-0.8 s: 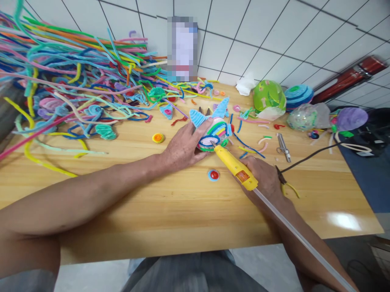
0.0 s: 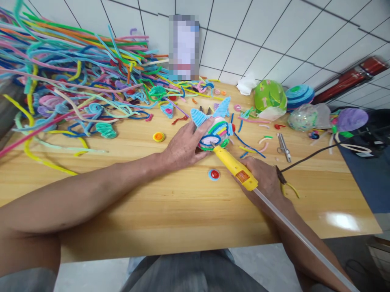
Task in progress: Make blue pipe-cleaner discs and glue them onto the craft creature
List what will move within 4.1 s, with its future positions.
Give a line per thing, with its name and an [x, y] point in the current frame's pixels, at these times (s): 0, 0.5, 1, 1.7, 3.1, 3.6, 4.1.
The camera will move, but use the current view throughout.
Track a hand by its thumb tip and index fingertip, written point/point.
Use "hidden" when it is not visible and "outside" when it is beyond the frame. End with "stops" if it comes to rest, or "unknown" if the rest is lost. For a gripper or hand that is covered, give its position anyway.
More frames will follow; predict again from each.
yellow hot glue gun: [238, 170] [240, 168] [237, 168] [240, 169] [339, 133] [329, 154] hidden
right hand: [236, 167]/[235, 167] [236, 167]/[237, 168] [235, 168]/[235, 167] [235, 167]/[236, 167] [310, 139]/[306, 136] [313, 153]/[314, 159] unknown

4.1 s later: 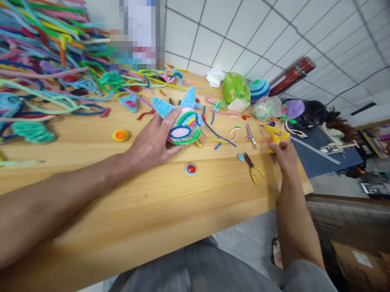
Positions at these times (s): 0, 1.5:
blue pipe-cleaner disc with red bead: [191, 169] [197, 163]

